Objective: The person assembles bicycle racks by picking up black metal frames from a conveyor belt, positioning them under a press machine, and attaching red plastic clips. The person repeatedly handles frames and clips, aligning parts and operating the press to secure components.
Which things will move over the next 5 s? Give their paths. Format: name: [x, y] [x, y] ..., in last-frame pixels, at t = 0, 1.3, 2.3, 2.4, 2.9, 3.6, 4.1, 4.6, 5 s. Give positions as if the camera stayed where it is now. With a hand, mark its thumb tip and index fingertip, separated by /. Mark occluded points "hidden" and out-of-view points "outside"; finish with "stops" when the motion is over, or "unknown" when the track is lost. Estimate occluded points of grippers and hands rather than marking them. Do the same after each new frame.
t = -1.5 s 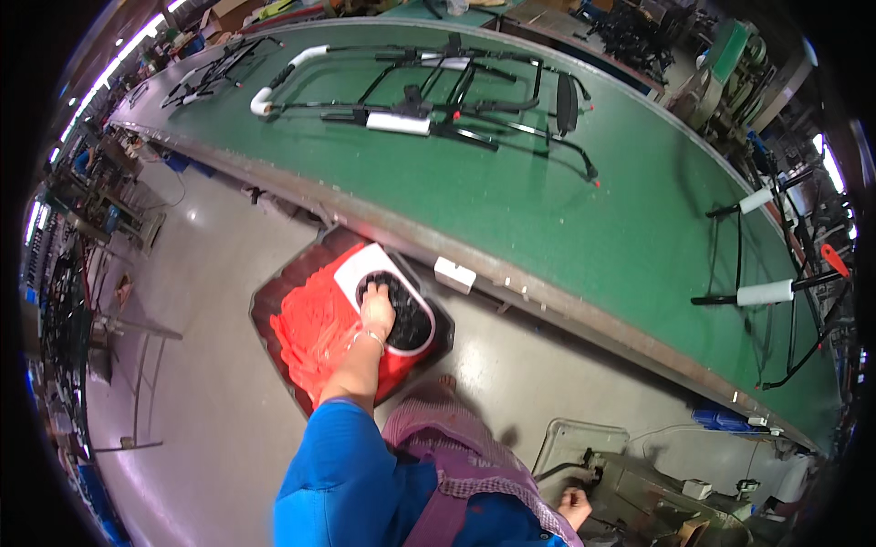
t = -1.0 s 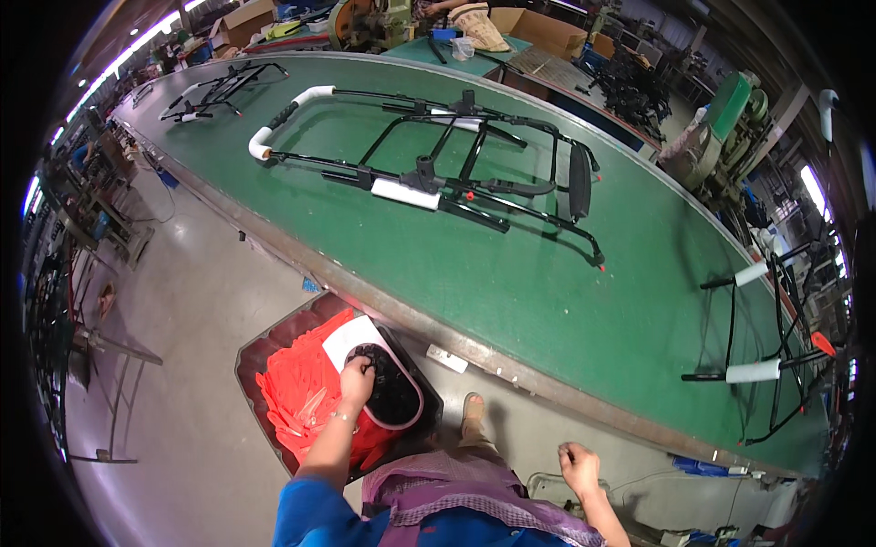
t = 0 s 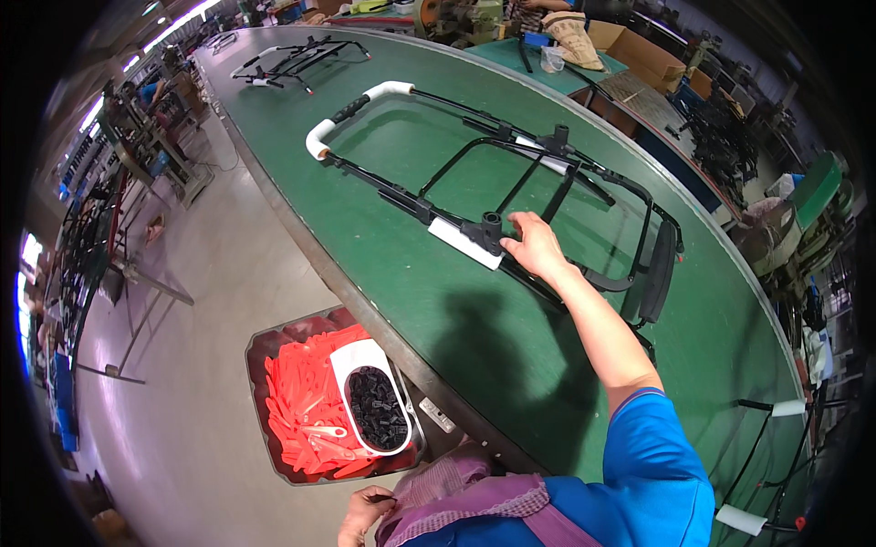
black metal tube frame with white sleeves: [500, 198] [505, 315] [597, 328] [592, 318] [732, 339] [733, 544] outside hidden hidden
small black plastic plug: [379, 498] [352, 308] hidden hidden hidden hidden hidden hidden hidden
left hand: [394, 504]/[395, 496] [341, 309]/[348, 290] [448, 315]/[402, 278] [455, 301]/[406, 266] unknown
right hand: [503, 240]/[511, 219] [652, 336]/[661, 323] [634, 348]/[663, 345] [637, 339]/[667, 339] unknown

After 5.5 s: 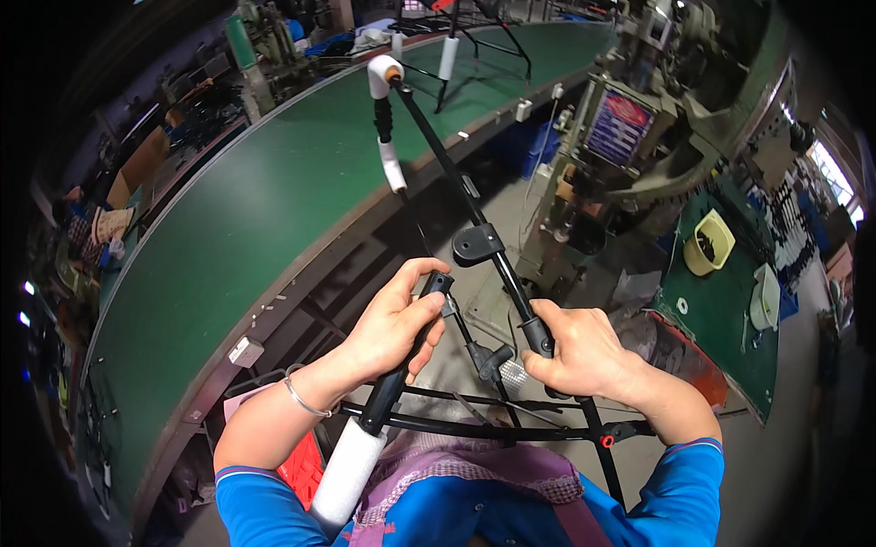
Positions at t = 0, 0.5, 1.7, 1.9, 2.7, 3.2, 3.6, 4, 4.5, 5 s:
black metal tube frame with white sleeves: [486, 342] [511, 323] [542, 308] [548, 289] [560, 283] [564, 287] [562, 287] [565, 288] [561, 292] [563, 298]
left hand: [439, 296]/[450, 274] [494, 300]/[490, 278] [527, 274]/[524, 265] [536, 248]/[533, 240] [554, 224]/[557, 221] [561, 220]/[566, 223] [558, 222]/[562, 226] [559, 220]/[564, 229] [557, 225]/[561, 233] [555, 225]/[556, 227]
right hand: [530, 354]/[537, 319] [564, 354]/[570, 330] [580, 339]/[584, 317] [586, 317]/[592, 300] [597, 292]/[605, 279] [603, 284]/[608, 272] [595, 286]/[603, 275] stops

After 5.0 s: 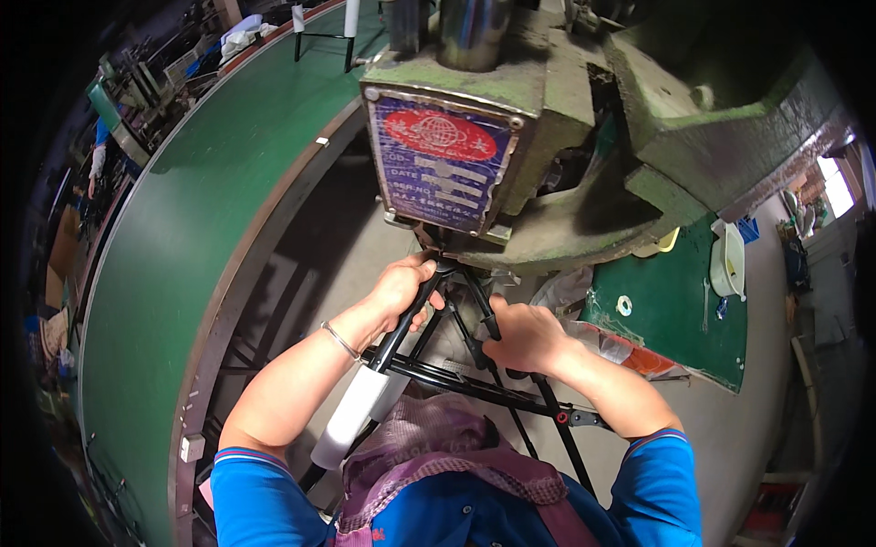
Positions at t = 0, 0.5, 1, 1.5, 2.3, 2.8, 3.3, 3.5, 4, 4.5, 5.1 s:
black metal tube frame with white sleeves: [454, 356] [447, 363] [464, 366] [458, 321] [467, 329] [402, 382] [450, 377] [450, 377] [445, 362] stops
red plastic clip: hidden hidden hidden hidden [249, 506] [240, 401] [370, 347] [372, 310] [392, 250] stops
left hand: [428, 263]/[436, 255] [426, 260]/[435, 273] [424, 267]/[405, 254] [237, 503]/[239, 504] [250, 507]/[253, 509] [239, 402]/[241, 405] [393, 348]/[390, 344] [392, 306]/[395, 299] [406, 246]/[411, 245] [412, 251]/[415, 249] [412, 252]/[412, 251]
right hand: [497, 341]/[504, 316] [492, 338]/[498, 310] [497, 324]/[501, 278] [531, 284]/[528, 249] [549, 330]/[551, 302] [437, 392]/[428, 364] [430, 374]/[436, 364] [468, 349]/[475, 324] [499, 353]/[509, 298] [500, 353]/[501, 319] [496, 357]/[505, 327]

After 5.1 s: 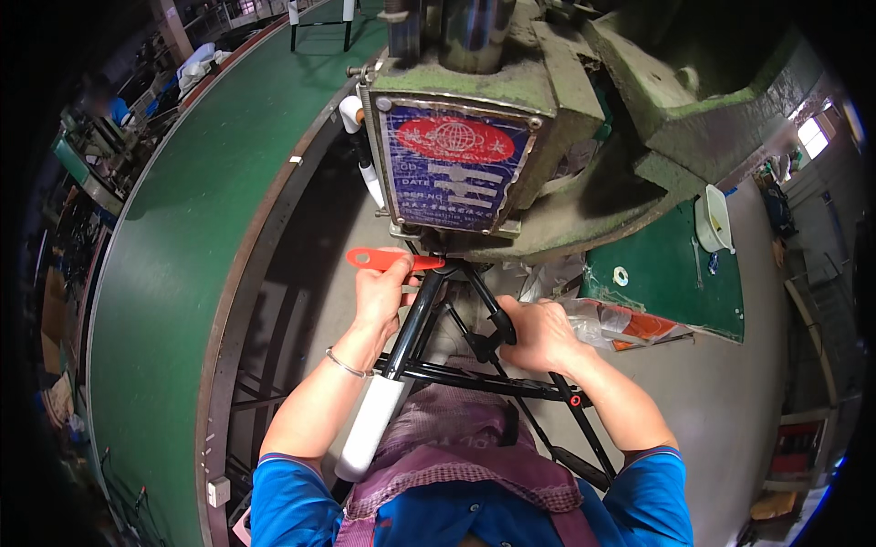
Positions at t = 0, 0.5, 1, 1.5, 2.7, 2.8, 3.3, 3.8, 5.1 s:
black metal tube frame with white sleeves: [463, 362] [464, 359] [458, 343] [440, 389] hidden hidden hidden [48, 292] [54, 181]
red plastic clip: [394, 260] [394, 260] [388, 271] [351, 389] hidden hidden hidden hidden [51, 236]
left hand: [410, 258]/[410, 257] [411, 258]/[412, 256] [455, 319]/[449, 332] [435, 413]/[428, 413] unknown
right hand: [509, 347]/[513, 316] [510, 348]/[514, 316] [521, 356]/[519, 310] [497, 425]/[498, 387] unknown

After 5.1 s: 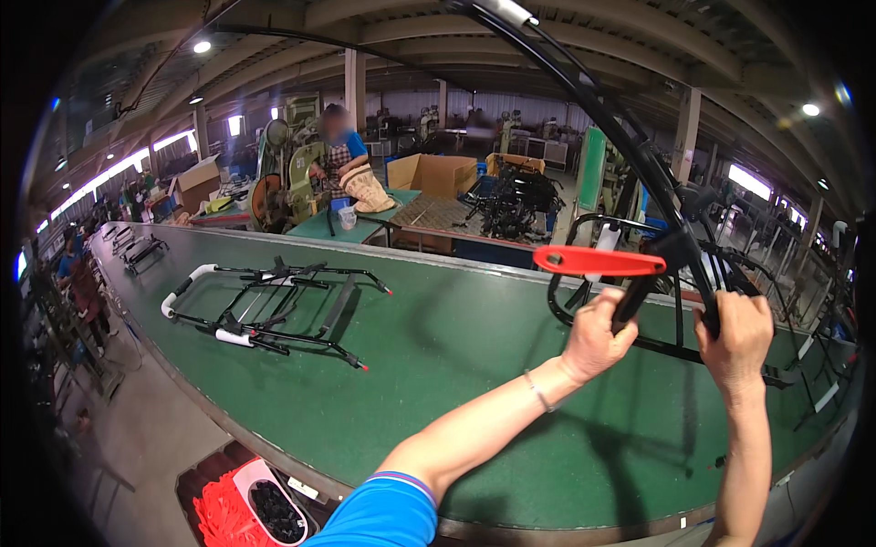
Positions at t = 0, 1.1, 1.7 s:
black metal tube frame with white sleeves: [671, 260] [677, 307] [685, 320]
red plastic clip: [598, 261] [643, 267] [680, 269]
left hand: [635, 315]/[624, 302] [608, 389]/[624, 364] [436, 492]/[441, 474]
right hand: [704, 310]/[717, 304] [705, 346]/[725, 309] outside

